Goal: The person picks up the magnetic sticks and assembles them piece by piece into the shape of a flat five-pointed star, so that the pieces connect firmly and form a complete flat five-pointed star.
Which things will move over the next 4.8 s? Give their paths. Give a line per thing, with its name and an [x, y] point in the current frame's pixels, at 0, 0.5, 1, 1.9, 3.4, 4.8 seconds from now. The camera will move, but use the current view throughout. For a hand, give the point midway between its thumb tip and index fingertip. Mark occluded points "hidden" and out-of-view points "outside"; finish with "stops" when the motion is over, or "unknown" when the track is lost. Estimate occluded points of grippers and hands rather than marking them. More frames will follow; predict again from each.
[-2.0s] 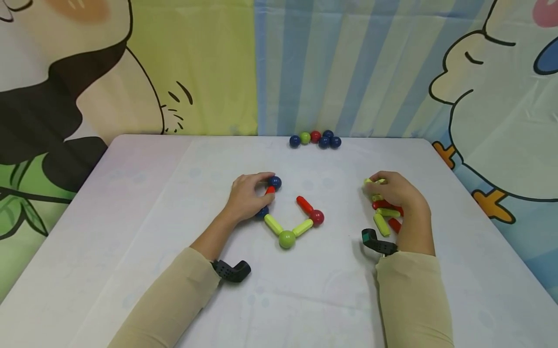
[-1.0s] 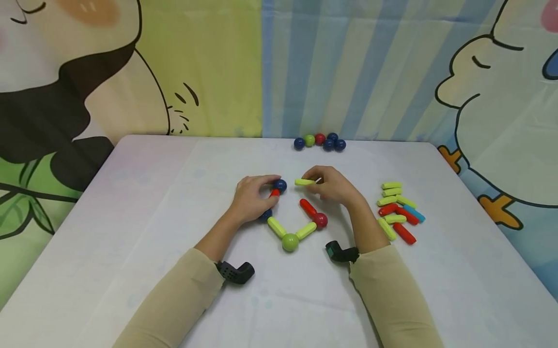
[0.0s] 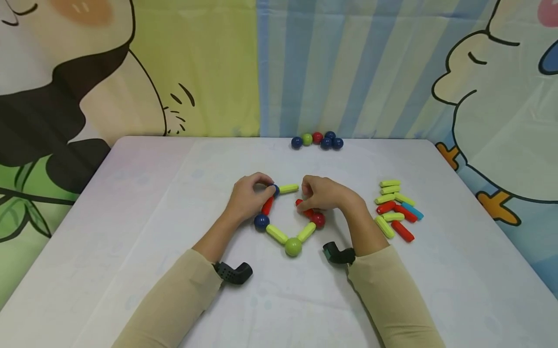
green magnetic ball: [307, 139] [307, 139] [307, 139] [309, 144] [304, 181] [301, 183]
right hand: [301, 202] [307, 196] [310, 150] [307, 140] [301, 180] [304, 187]

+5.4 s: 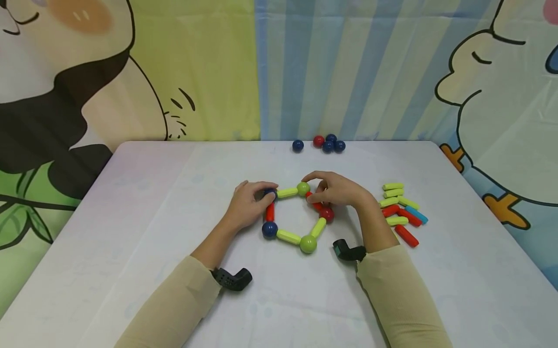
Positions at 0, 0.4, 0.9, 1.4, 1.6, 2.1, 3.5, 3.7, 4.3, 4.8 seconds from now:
lime green magnetic stick: [390, 202] [390, 202] [390, 202] [390, 202] [390, 202] [390, 202] [342, 185] [335, 189] [328, 192] [330, 193]
right hand: [303, 192] [302, 191] [305, 192] [308, 191] [324, 183] [379, 196] [334, 187] [329, 190] [324, 194] [344, 182]

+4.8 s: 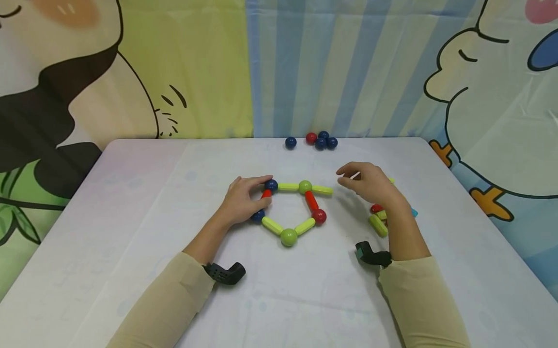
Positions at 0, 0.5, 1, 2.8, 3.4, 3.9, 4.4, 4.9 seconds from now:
red magnetic stick: [378, 208] [378, 208] [379, 206] [334, 209] [330, 205] stops
right hand: [336, 178] [365, 190] [376, 207] [332, 209] [334, 198] [335, 177] [327, 150] [319, 148]

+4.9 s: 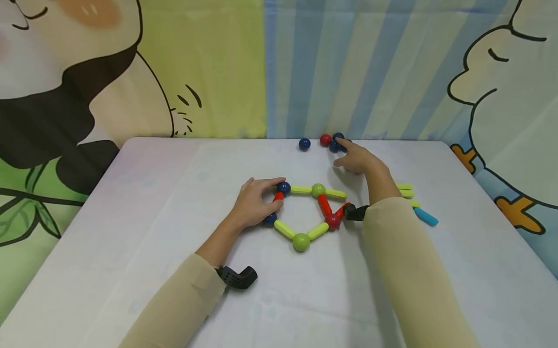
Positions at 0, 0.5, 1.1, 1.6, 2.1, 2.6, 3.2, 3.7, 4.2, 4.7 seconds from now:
dark blue magnetic ball: [346, 144] [352, 147] [360, 151] [358, 168] [353, 198] stops
dark blue magnetic ball: [335, 146] [341, 152] [347, 147] stops
left hand: [281, 190] [280, 190] [281, 191] [281, 191] [281, 191] [282, 189] [337, 211] [338, 215] [338, 213] [302, 188]
right hand: [334, 150] [336, 153] [347, 152] [353, 168] [350, 195] stops

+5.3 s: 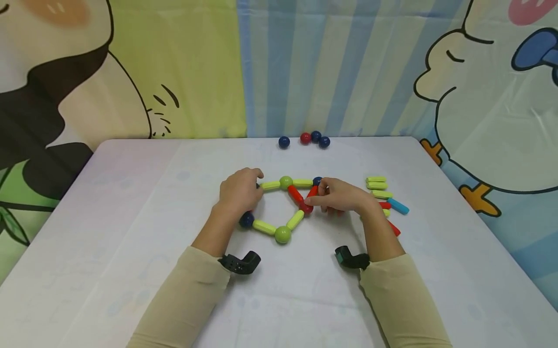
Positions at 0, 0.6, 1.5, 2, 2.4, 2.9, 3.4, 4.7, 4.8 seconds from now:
lime green magnetic stick: [270, 186] [266, 192] [265, 204] [259, 203] stops
green magnetic ball: [286, 183] [277, 184] [274, 188] [264, 187] stops
lime green magnetic stick: [303, 183] [291, 177] [283, 178] [272, 176] stops
red magnetic stick: [312, 193] [306, 183] [299, 180] [288, 177] stops
dark blue magnetic ball: [317, 182] [304, 170] [292, 168] [279, 166] stops
light blue magnetic stick: [398, 206] [398, 206] [398, 206] [398, 206] [398, 206] [400, 198] [347, 176] [312, 189] [313, 190]
left hand: [258, 183] [259, 193] [274, 185] [263, 186] stops
right hand: [313, 200] [313, 196] [320, 184] [380, 181] [395, 203] [401, 202] [346, 177] [315, 190] [319, 187]

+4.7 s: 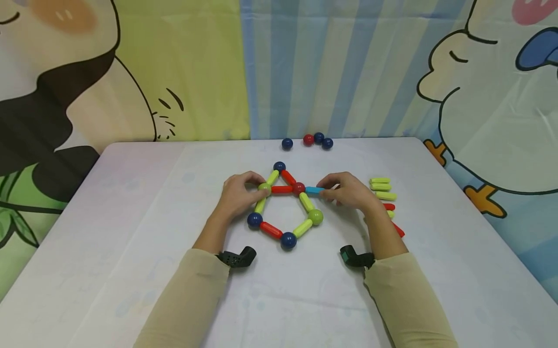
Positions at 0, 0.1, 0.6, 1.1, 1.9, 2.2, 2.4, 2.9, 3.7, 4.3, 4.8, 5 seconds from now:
lime green magnetic stick: [385, 195] [385, 195] [385, 195] [384, 196] [386, 188] [372, 181] [362, 182] [338, 193] [326, 205] stops
right hand: [318, 191] [322, 188] [376, 171] [390, 193] [386, 191] [373, 183] [365, 183] [339, 191] [329, 200] [332, 172] [322, 146] [318, 142]

